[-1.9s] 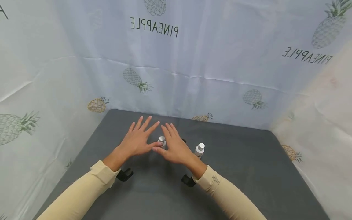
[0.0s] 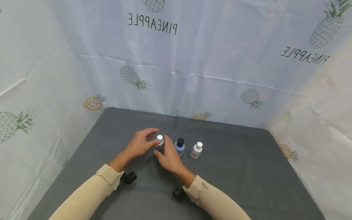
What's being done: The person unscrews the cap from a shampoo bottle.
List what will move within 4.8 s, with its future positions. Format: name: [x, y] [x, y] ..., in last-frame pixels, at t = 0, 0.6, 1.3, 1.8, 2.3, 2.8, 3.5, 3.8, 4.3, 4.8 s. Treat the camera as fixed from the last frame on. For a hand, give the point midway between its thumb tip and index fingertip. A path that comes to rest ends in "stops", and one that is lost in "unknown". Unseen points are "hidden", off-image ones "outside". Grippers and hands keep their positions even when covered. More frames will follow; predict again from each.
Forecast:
small white shampoo bottle: [159, 144] [159, 145] [159, 144] [158, 144] [158, 143] [160, 141] [164, 139] [166, 137] stops
white screw cap: [159, 137] [159, 137] [160, 138] [159, 137] [159, 136] [160, 133] [164, 130] [166, 128] stops
left hand: [158, 137] [162, 138] [161, 138] [161, 138] [161, 136] [162, 134] [166, 132] [168, 129] [172, 129] [172, 126]
right hand: [158, 143] [156, 143] [157, 143] [156, 144] [156, 142] [157, 141] [160, 140] [161, 138] stops

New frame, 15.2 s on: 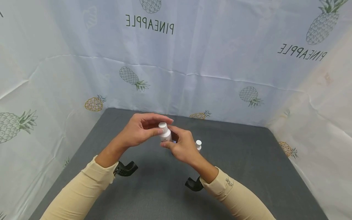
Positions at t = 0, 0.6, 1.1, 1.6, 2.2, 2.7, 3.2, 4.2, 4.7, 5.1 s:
white screw cap: [163, 126] [162, 127] [162, 127] [162, 127] [161, 127] [161, 128] [161, 126] [161, 125] [159, 124] [157, 122]

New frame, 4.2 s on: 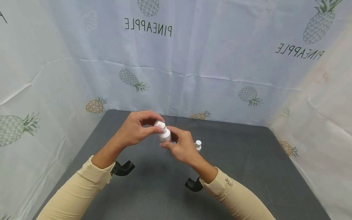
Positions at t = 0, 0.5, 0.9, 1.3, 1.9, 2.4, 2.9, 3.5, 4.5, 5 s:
small white shampoo bottle: [165, 136] [165, 136] [164, 136] [165, 136] [164, 136] [163, 136] [160, 137] [157, 137] [152, 140] [152, 141]
white screw cap: [159, 125] [158, 124] [156, 122] [154, 121] [152, 122] [149, 121] [146, 122] [145, 123] [139, 129] [138, 134]
left hand: [162, 129] [160, 127] [159, 124] [158, 124] [155, 124] [151, 122] [148, 124] [146, 125] [140, 130] [139, 133]
right hand: [159, 138] [159, 138] [159, 138] [160, 139] [159, 139] [158, 139] [155, 140] [152, 141] [148, 143] [148, 143]

